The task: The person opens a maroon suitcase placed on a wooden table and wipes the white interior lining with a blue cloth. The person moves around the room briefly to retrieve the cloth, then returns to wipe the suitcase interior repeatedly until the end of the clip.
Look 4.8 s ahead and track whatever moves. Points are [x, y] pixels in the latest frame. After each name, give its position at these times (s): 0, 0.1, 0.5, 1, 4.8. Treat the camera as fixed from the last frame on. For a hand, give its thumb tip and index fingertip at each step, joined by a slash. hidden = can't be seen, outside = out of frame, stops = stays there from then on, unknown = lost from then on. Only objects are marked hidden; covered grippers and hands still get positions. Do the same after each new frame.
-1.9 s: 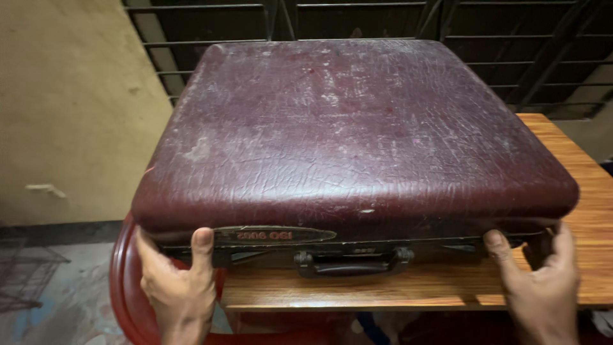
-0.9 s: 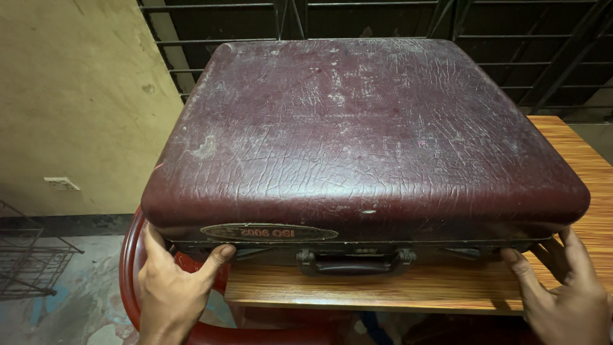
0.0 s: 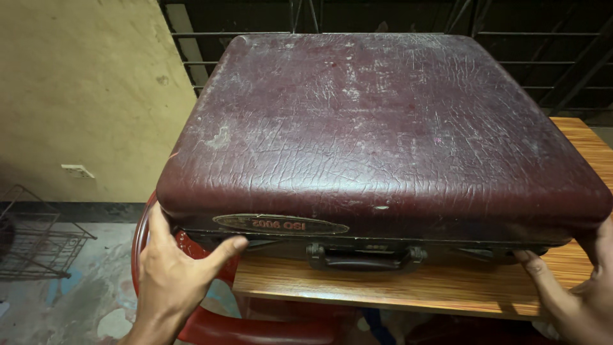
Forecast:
maroon hard-shell suitcase: [369, 146] [368, 147] [368, 146] [373, 142] [358, 112]
left hand: [241, 239]/[176, 195] [250, 249]/[175, 192] [253, 251]/[172, 192] [235, 222]/[174, 191] unknown
right hand: [532, 253]/[569, 201] [528, 254]/[563, 204] [515, 259]/[541, 233] [527, 228]/[550, 212] [399, 267]/[380, 244]

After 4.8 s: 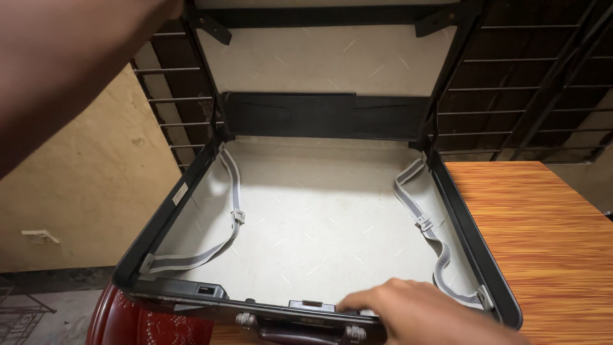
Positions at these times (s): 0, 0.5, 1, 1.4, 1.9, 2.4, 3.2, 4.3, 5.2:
maroon hard-shell suitcase: [324, 182] [322, 186] [312, 183] [310, 197] stops
right hand: outside/[345, 319] [388, 338]/[390, 344] [383, 338]/[382, 340] [376, 322]/[340, 275] [333, 283]/[346, 247] [333, 295]/[334, 234] [357, 272]/[369, 216] [367, 239]/[396, 221] [329, 294]/[323, 285]

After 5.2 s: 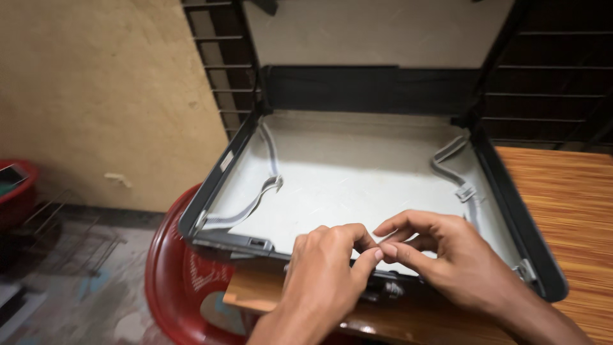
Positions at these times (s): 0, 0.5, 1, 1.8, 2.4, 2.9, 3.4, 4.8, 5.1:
blue and beige cloth: hidden [334, 142] [334, 142] [334, 142] [334, 142] [334, 142] [334, 142] [339, 227] [327, 225]
left hand: [378, 253]/[366, 253] [360, 239]/[353, 235] [362, 246]/[351, 231] [353, 220]/[354, 222] [351, 212]/[353, 214] [349, 247]/[344, 254] [355, 237]/[349, 228] [334, 223]/[351, 238] [319, 208]/[335, 219]
right hand: [381, 247]/[373, 240] [369, 233]/[361, 224] [368, 222]/[363, 219] [368, 221]/[363, 210] [364, 219]/[358, 208] [357, 256]/[355, 242] [356, 231]/[350, 224] [366, 227]/[356, 239] [353, 227]/[352, 243]

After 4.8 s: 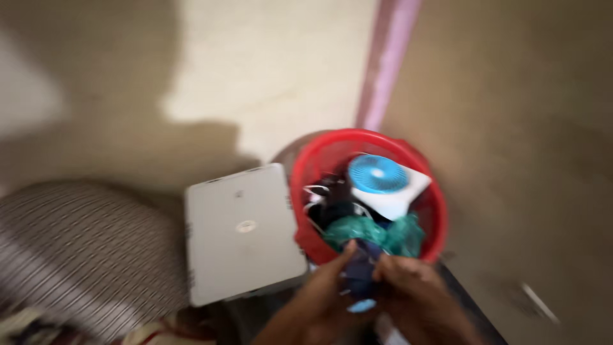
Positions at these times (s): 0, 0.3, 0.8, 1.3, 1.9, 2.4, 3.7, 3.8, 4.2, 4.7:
blue and beige cloth: [361, 271] [347, 268] [354, 269] [388, 238] [400, 242] [392, 208] [438, 118] [418, 112] [358, 163] [420, 152]
left hand: [348, 244]/[365, 261] [331, 228]/[349, 242] [365, 222]/[393, 251] [398, 244]/[378, 230] [388, 242]/[379, 250] [372, 189]/[369, 186] [332, 199]/[315, 172] [344, 210]/[331, 178] [348, 209]/[333, 174] [344, 176]/[329, 150]
right hand: [387, 256]/[375, 270] [371, 253]/[369, 271] [366, 250]/[360, 248] [416, 223]/[387, 223] [424, 239]/[410, 229] [420, 226]/[410, 215] [448, 106]/[439, 120] [431, 100]/[420, 106] [354, 188]/[342, 164] [401, 173]/[409, 162]

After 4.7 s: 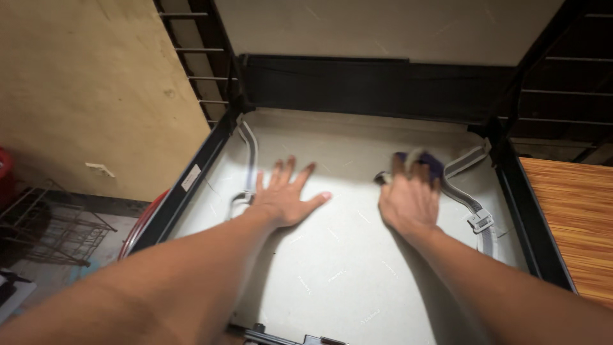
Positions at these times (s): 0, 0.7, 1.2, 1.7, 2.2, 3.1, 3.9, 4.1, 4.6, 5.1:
blue and beige cloth: [414, 167] [375, 167] [451, 154] [366, 163] [455, 149] [358, 170] [375, 163] [323, 174] [351, 162] [352, 160]
grey strap with buckle: [245, 196] [245, 196] [245, 196] [245, 196] [245, 196] [245, 196] [245, 196] [245, 196] [254, 148] [266, 188]
left hand: [332, 196]/[313, 164] [346, 191]/[325, 167] [333, 194]/[307, 173] [343, 191]/[311, 167] [332, 189]/[306, 171] [327, 187]/[306, 171] [315, 192]/[300, 170] [305, 194]/[299, 171] [261, 199]/[255, 173] [281, 209]/[264, 186]
right hand: [391, 186]/[399, 173] [368, 191]/[364, 173] [439, 172]/[448, 145] [363, 189]/[354, 168] [444, 179]/[450, 160] [363, 196]/[352, 170] [365, 188]/[369, 195] [332, 201]/[320, 174] [352, 187]/[349, 162] [352, 186]/[348, 161]

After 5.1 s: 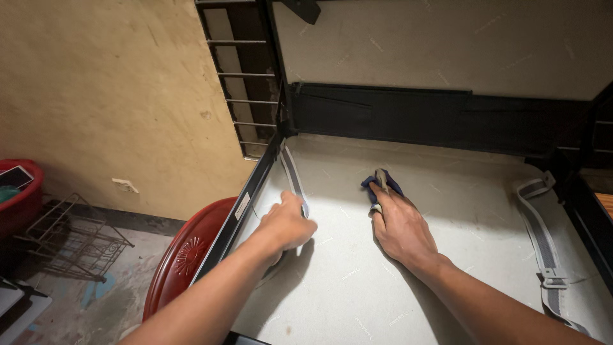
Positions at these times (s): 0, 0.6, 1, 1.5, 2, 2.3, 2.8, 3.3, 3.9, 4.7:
maroon hard-shell suitcase: [407, 194] [407, 194] [407, 194] [398, 196] [385, 192] [379, 190] [382, 191] [379, 190] [373, 191] [390, 197]
blue and beige cloth: [382, 186] [382, 186] [380, 188] [349, 198] [247, 308] [269, 221] [272, 220] [238, 312] [290, 168] [275, 307]
grey strap with buckle: [303, 211] [274, 174] [228, 205] [202, 260] stops
left hand: [308, 230]/[293, 204] [306, 185]/[292, 197] [240, 187]/[244, 200] [264, 174]/[253, 166] [256, 188]/[253, 186] [257, 187]/[252, 185] [256, 186]/[252, 180] [256, 188]/[250, 190] [256, 187]/[249, 191] [255, 187]/[256, 177]
right hand: [381, 212]/[377, 186] [381, 212]/[379, 187] [381, 213]/[379, 187] [351, 223]/[335, 200] [281, 332]/[247, 320] [293, 236]/[265, 223] [293, 233]/[271, 218] outside/[242, 343] [299, 188]/[280, 172] [316, 324]/[285, 317]

